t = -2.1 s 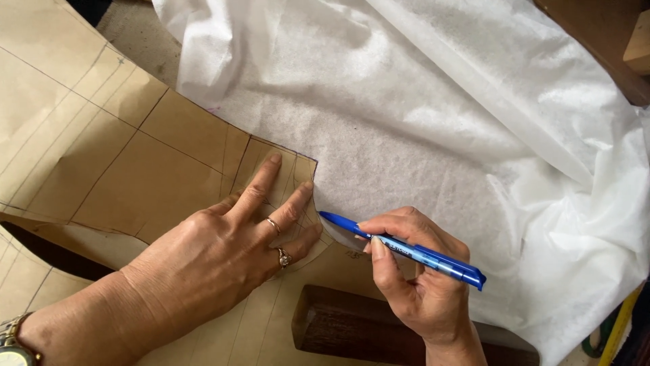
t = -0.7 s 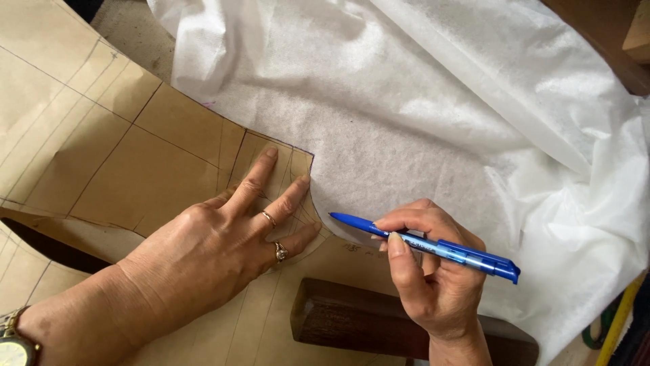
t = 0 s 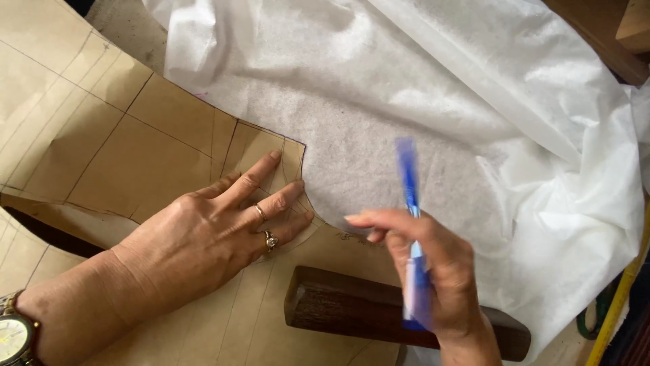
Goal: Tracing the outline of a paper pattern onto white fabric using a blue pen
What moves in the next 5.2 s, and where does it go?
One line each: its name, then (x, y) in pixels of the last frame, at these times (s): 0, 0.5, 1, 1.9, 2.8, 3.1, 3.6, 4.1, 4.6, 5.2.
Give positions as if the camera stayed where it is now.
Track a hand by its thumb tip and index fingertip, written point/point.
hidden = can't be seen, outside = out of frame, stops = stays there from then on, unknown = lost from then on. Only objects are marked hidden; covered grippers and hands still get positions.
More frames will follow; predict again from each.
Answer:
blue pen: (414, 232) (367, 250) (366, 248) (386, 253) (389, 253) (389, 252) (389, 253) (391, 255) stops
left hand: (243, 240)/(312, 224) (252, 245)/(309, 224) (257, 251)/(307, 226) (259, 255)/(319, 234) (262, 255)/(317, 233) (261, 253)/(317, 233) (261, 255)/(316, 233) (261, 257)/(316, 234) (261, 255)/(316, 233) (254, 239)/(317, 228)
right hand: (395, 251)/(362, 222) (369, 255)/(334, 255) (370, 254)/(333, 255) (371, 260)/(342, 238) (365, 247)/(350, 232) (365, 246)/(349, 231) (366, 243)/(349, 232) (367, 243)/(351, 234) (371, 243)/(355, 238) (371, 244)/(353, 240)

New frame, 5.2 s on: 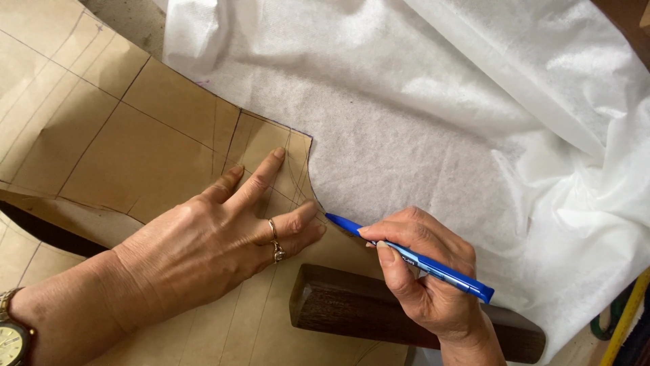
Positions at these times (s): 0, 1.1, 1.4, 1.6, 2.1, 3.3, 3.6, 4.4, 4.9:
blue pen: (409, 255) (414, 256) (412, 254) (409, 253) (421, 257) (418, 256) (419, 257) (423, 258) (428, 260)
right hand: (384, 242)/(364, 237) (388, 241)/(369, 238) (386, 239)/(368, 236) (382, 238)/(365, 234) (393, 240)/(375, 239) (390, 240)/(373, 240) (390, 240)/(374, 240) (397, 245)/(384, 239) (404, 244)/(387, 241)

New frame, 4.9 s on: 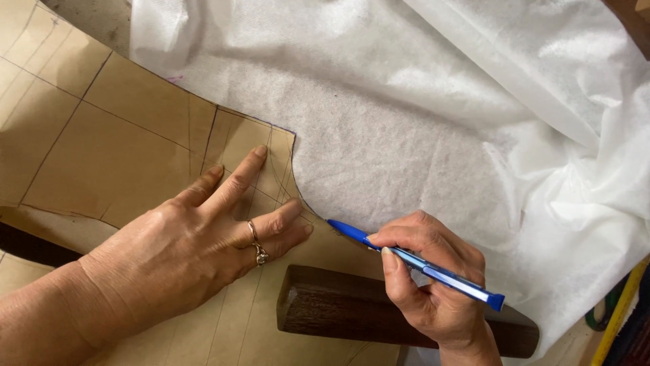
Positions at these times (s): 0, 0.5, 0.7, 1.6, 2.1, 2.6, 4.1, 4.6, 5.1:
blue pen: (415, 262) (419, 265) (427, 266) (432, 271) (425, 267) (434, 269) (468, 263) (448, 265) (445, 265)
left hand: (239, 240)/(310, 230) (241, 238)/(311, 231) (239, 238)/(311, 231) (239, 242)/(311, 236) (244, 245)/(313, 236) (244, 246)/(315, 236) (374, 338)/(360, 278) (419, 350)/(369, 254) (411, 342)/(369, 254)
right hand: (390, 246)/(374, 243) (389, 247)/(377, 244) (398, 247)/(384, 246) (407, 259)/(393, 253) (402, 255)/(387, 251) (410, 255)/(395, 253) (444, 250)/(435, 245) (429, 259)/(415, 252) (427, 256)/(414, 253)

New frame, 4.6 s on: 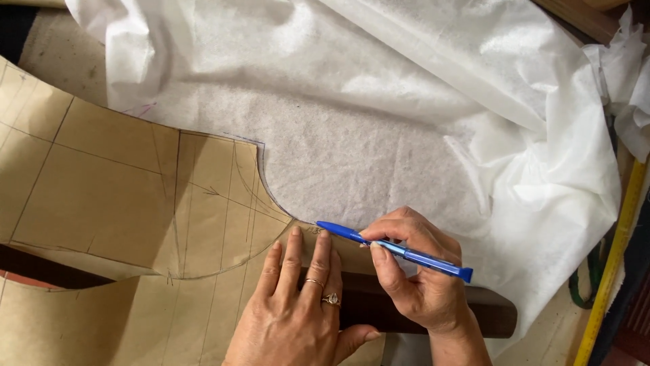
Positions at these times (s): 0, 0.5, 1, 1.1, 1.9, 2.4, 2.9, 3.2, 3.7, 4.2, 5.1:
blue pen: (394, 248) (392, 248) (398, 249) (399, 249) (403, 248) (414, 246) (413, 246) (422, 248) (417, 247) (437, 248) (439, 245)
left hand: (386, 331)/(335, 247) (382, 326)/(337, 247) (383, 325)/(336, 250) (382, 324)/(337, 250) (380, 324)/(337, 248) (380, 326)/(346, 249) (382, 326)/(350, 248) (380, 327)/(350, 246) (384, 330)/(359, 250) (382, 329)/(360, 251) (386, 332)/(367, 262)
right hand: (375, 244)/(366, 240) (375, 241)/(366, 240) (378, 240)/(370, 240) (380, 240)/(372, 240) (382, 238)/(376, 239) (392, 238)/(388, 240) (390, 238)/(384, 241) (398, 238)/(393, 240) (394, 238)/(388, 239) (412, 237)/(406, 239) (415, 234)/(409, 239)

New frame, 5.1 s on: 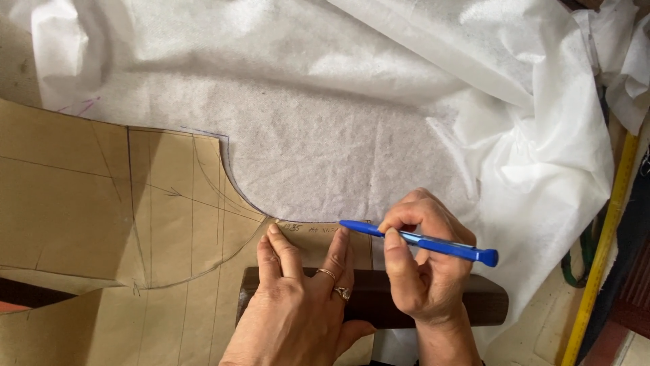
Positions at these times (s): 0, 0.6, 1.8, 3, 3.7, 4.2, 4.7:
blue pen: (418, 240) (430, 248) (444, 242) (456, 246) (474, 248) (462, 266) (460, 264)
left hand: (372, 330)/(350, 258) (375, 330)/(347, 260) (376, 330)/(367, 237) (373, 334)/(367, 229) (373, 334)/(369, 231) (375, 331)/(364, 231) (375, 332)/(359, 232)
right hand: (392, 230)/(388, 234) (407, 238)/(401, 239) (421, 232)/(414, 234) (433, 235)/(426, 235) (450, 237)/(441, 237) (444, 258)/(436, 245) (445, 256)/(436, 244)

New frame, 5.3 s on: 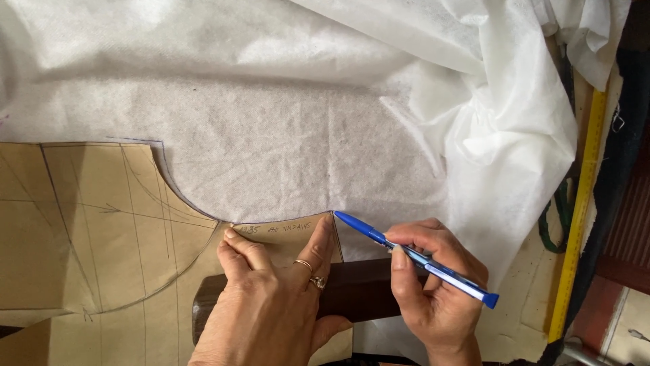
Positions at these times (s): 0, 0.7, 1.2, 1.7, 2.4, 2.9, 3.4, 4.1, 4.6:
blue pen: (415, 256) (416, 255) (417, 256) (420, 259) (424, 263) (425, 264) (426, 267) (417, 254) (428, 261)
left hand: (347, 326)/(317, 228) (348, 326)/(328, 229) (348, 327)/(328, 231) (348, 328)/(330, 230) (346, 329)/(331, 234) (347, 329)/(333, 231) stops
right hand: (399, 249)/(392, 237) (399, 248)/(391, 238) (402, 248)/(394, 240) (402, 250)/(394, 246) (404, 252)/(395, 250) (404, 254)/(396, 253) (404, 257)/(397, 256) (401, 246)/(397, 242) (414, 254)/(405, 244)

